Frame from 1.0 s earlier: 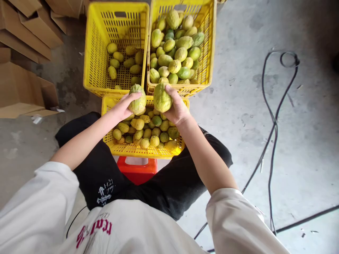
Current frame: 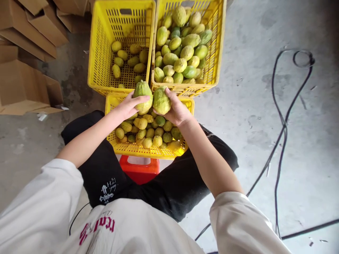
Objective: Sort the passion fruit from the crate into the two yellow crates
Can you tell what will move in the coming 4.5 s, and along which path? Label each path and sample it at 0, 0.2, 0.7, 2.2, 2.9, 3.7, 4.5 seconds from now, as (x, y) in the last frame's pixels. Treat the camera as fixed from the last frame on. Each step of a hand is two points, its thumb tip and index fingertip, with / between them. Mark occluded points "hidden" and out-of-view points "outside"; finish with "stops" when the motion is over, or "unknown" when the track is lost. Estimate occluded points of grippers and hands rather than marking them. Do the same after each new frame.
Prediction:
bumpy green-yellow fruit: (142, 97) (142, 94) (143, 92) (145, 88) (143, 91) (142, 92) (141, 95)
bumpy green-yellow fruit: (162, 101) (161, 98) (163, 93) (165, 93) (162, 98) (166, 96) (161, 97)
left hand: (154, 88)/(151, 86) (150, 83)/(149, 82) (151, 87)/(147, 79) (140, 78)/(148, 76) (143, 85)/(147, 80) (144, 82)/(148, 85) (146, 88)/(147, 86)
right hand: (159, 84)/(158, 91) (161, 78)/(156, 88) (161, 74)/(162, 83) (175, 75)/(168, 83) (164, 83)/(159, 88) (161, 84)/(161, 88) (158, 91)/(161, 87)

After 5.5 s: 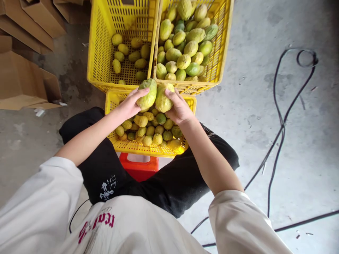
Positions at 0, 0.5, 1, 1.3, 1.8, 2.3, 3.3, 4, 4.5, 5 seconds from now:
bumpy green-yellow fruit: (147, 94) (148, 93) (146, 96) (147, 96) (144, 94) (149, 94) (146, 92) (147, 94) (143, 94) (144, 86)
left hand: (149, 86)/(153, 78) (143, 83)/(150, 81) (153, 89)/(152, 87) (143, 90)/(149, 89) (151, 89)/(153, 84) (144, 87)/(152, 81) (145, 81)/(150, 80) (141, 86)/(149, 85) (142, 86)/(149, 84) (144, 81)/(148, 79)
right hand: (160, 89)/(166, 88) (169, 86)/(163, 86) (159, 93)/(167, 90) (165, 88)/(164, 89) (156, 95)/(160, 89) (169, 82)/(163, 85) (165, 85)/(162, 89) (165, 86)/(163, 86) (158, 91)/(156, 90) (165, 87)/(163, 83)

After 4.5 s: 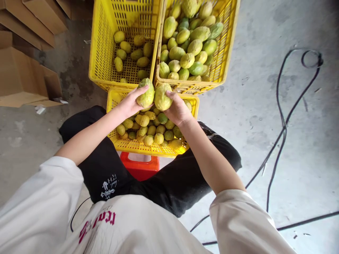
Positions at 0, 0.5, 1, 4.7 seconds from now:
bumpy green-yellow fruit: (145, 93) (146, 85) (140, 116) hidden
bumpy green-yellow fruit: (163, 97) (166, 90) (154, 116) hidden
left hand: (145, 84)/(152, 83) (147, 79)/(151, 77) (141, 124)/(142, 112) (111, 112)/(103, 106)
right hand: (161, 90)/(158, 89) (168, 86)/(166, 82) (149, 124)/(151, 113) (191, 127)/(192, 127)

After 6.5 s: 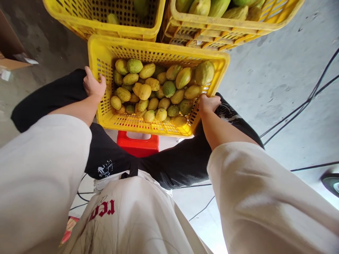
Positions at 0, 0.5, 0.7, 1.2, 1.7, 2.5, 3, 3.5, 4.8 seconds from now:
shallow yellow plastic crate of fruit: (156, 87) (155, 87) (158, 88) (155, 88) (148, 87) stops
ridged bright yellow fruit: hidden hidden hidden hidden hidden (141, 86) (141, 83) (145, 53) (146, 122)
oval yellow fruit: hidden hidden hidden hidden hidden hidden (163, 72) (170, 75) (173, 131)
left hand: (98, 80)/(85, 67) (97, 75)/(85, 64) (97, 76)/(85, 64) (97, 73)/(85, 64) (101, 73)/(79, 57) (149, 91)/(138, 71) (149, 86)/(139, 71) (159, 56)/(151, 40) (146, 111)/(154, 108)
right hand: (203, 97)/(203, 98) (207, 91)/(206, 93) (208, 91)/(205, 93) (207, 89)/(206, 90) (196, 90)/(192, 79) (169, 79)/(180, 64) (158, 85)/(159, 64) (163, 55)/(166, 43) (163, 135)/(166, 112)

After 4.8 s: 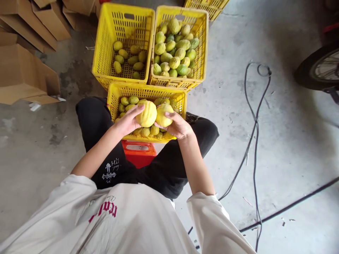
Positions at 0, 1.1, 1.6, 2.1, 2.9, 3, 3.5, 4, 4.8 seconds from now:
left hand: (147, 102)/(151, 107) (147, 104)/(148, 109) (147, 105)/(150, 105) (146, 103)/(146, 105) (149, 106)/(147, 107) (148, 106)/(148, 107) (153, 109)/(150, 109) (146, 106)/(151, 103) (142, 105)/(148, 103)
right hand: (159, 112)/(158, 108) (158, 114)/(160, 110) (162, 112)/(164, 109) (164, 112)/(164, 109) (156, 114)/(161, 111) (159, 113)/(162, 110) (161, 112)/(161, 109) (165, 110)/(166, 109) (159, 112)/(162, 111)

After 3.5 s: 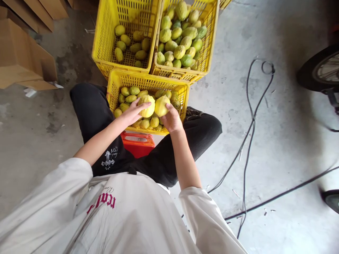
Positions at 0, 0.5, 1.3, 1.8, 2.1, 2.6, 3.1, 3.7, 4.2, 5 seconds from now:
oval yellow fruit: (162, 106) (164, 107) (162, 108) (159, 108) (160, 109) (160, 109) (158, 112) (159, 107) (163, 107) (164, 107)
left hand: (155, 98)/(151, 98) (147, 95)/(153, 93) (143, 94)/(150, 93) (150, 94)/(154, 95) (144, 88)/(152, 95) (156, 97)/(153, 93) unknown
right hand: (163, 102)/(163, 100) (167, 100)/(167, 100) (161, 103)/(163, 102) (161, 101)/(159, 101) (160, 102)/(162, 103) (162, 105)/(162, 103) (156, 102)/(158, 105) (159, 102)/(159, 102) (168, 97)/(164, 100) (171, 98)/(164, 98)

